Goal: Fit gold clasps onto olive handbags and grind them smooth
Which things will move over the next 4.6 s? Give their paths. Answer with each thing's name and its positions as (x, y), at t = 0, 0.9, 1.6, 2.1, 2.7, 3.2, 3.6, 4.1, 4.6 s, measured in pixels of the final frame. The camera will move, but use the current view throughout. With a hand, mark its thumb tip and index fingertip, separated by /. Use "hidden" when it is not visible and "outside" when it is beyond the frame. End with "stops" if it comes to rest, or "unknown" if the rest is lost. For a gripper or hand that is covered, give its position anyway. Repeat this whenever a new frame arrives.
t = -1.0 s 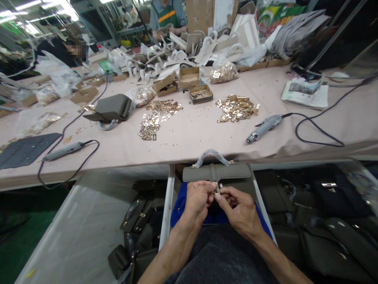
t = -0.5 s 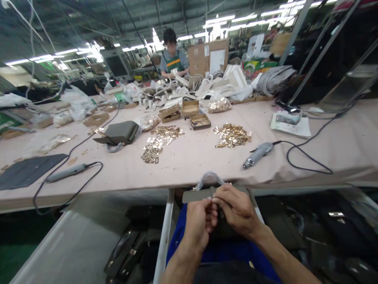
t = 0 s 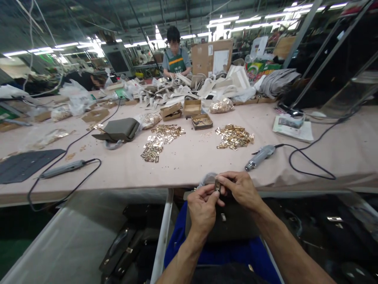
olive handbag with wrapped handle: (222, 219) (208, 207) (207, 209) (211, 211) (216, 215) (220, 215) stops
gold clasp: (217, 187) (212, 189) hidden hidden (210, 192) (211, 189) (213, 191) (215, 192) (214, 194)
gold slotted backing plate: hidden hidden hidden hidden (186, 163) (211, 171) (214, 188) (215, 190) (214, 193)
bunch of gold slotted plates: (152, 151) (152, 151) (157, 156) (178, 162) (183, 161) stops
left hand: (221, 190)/(220, 185) (215, 193)/(209, 192) (210, 199)/(205, 193) unknown
right hand: (218, 177)/(215, 180) (165, 160)/(165, 154) (146, 160)/(150, 158) (169, 169)/(171, 168) (185, 168)/(187, 167) (210, 171)/(209, 167) (213, 182)/(213, 182) (214, 183)/(214, 183) (214, 184)/(214, 185)

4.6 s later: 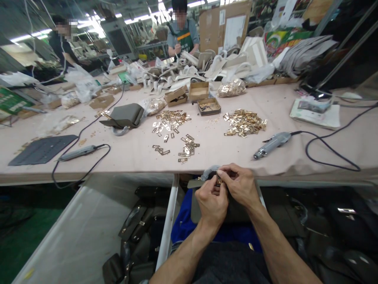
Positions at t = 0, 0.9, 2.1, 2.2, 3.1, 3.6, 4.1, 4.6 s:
gold slotted backing plate: (219, 180) (219, 179) (225, 173) (225, 173) (218, 179) (219, 180) (219, 179) (216, 174)
right hand: (219, 172)/(218, 173) (221, 176)/(221, 174) (228, 169)/(230, 168) (228, 168)/(230, 168) (220, 173)/(219, 173) (220, 173)/(218, 174) (220, 174)/(217, 173) (222, 177)/(217, 179)

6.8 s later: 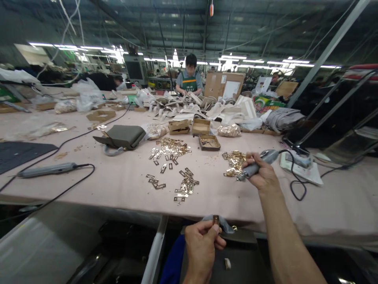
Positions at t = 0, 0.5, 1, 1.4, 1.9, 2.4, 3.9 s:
olive handbag with wrapped handle: (227, 262) (227, 240) (228, 236) (228, 237) (228, 238) (229, 255) outside
gold clasp: (216, 221) (215, 218) (215, 215) (215, 216) (215, 216) (216, 220) (221, 236)
gold slotted backing plate: (216, 220) (215, 218) (215, 215) (215, 215) (215, 215) (216, 219) (221, 234)
grey corded electric rotary tool: (258, 164) (234, 151) (232, 153) (235, 153) (235, 153) (244, 154) (269, 219)
left hand: (220, 220)/(222, 226) (220, 217)/(222, 227) (221, 214)/(221, 223) (221, 215)/(221, 224) (221, 216)/(221, 224) (219, 215)/(221, 224) (222, 240)/(227, 246)
right hand: (252, 153)/(254, 155) (232, 139)/(233, 144) (230, 141)/(231, 147) (233, 142)/(234, 147) (233, 142)/(234, 147) (240, 141)/(241, 146) (240, 216)/(248, 222)

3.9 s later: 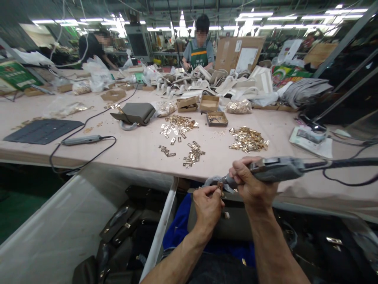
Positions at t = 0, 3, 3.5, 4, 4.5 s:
olive handbag with wrapped handle: (228, 220) hidden hidden (236, 224) (234, 228)
gold clasp: (220, 186) hidden hidden (228, 187) (228, 194)
gold slotted backing plate: (220, 185) hidden hidden (228, 186) (228, 194)
grey corded electric rotary tool: (263, 172) (255, 159) stops

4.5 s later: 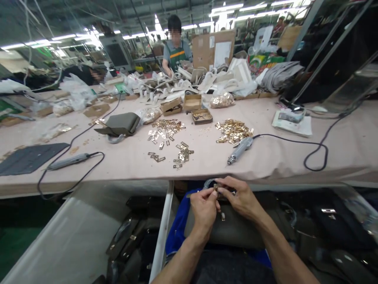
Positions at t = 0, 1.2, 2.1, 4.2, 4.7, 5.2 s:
olive handbag with wrapped handle: (224, 219) (226, 222) (221, 216) hidden hidden (218, 197)
grey corded electric rotary tool: (241, 149) (241, 149) (243, 148) (235, 119) (234, 119) (239, 118)
right hand: (220, 189)/(214, 181) (219, 189)/(215, 188) (241, 142)/(247, 142) (235, 107)/(236, 114) (233, 107)/(236, 114) (236, 107)/(240, 110)

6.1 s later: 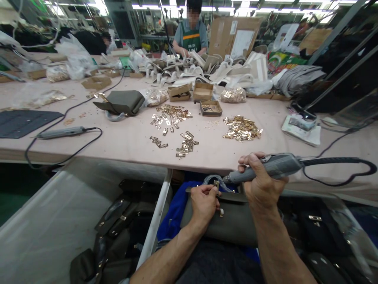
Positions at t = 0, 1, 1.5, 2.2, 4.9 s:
olive handbag with wrapped handle: (223, 215) (221, 216) (221, 217) (218, 210) (222, 190)
grey corded electric rotary tool: (263, 170) (245, 174) (239, 172) (275, 143) (252, 113)
left hand: (218, 186)/(220, 191) (217, 187)/(221, 194) (217, 189)/(220, 194) (220, 190)/(222, 187) (221, 179)/(223, 184)
right hand: (250, 155)/(255, 156) (222, 167)/(227, 165) (213, 172)/(219, 169) (272, 129)/(273, 132) (252, 102)/(255, 107)

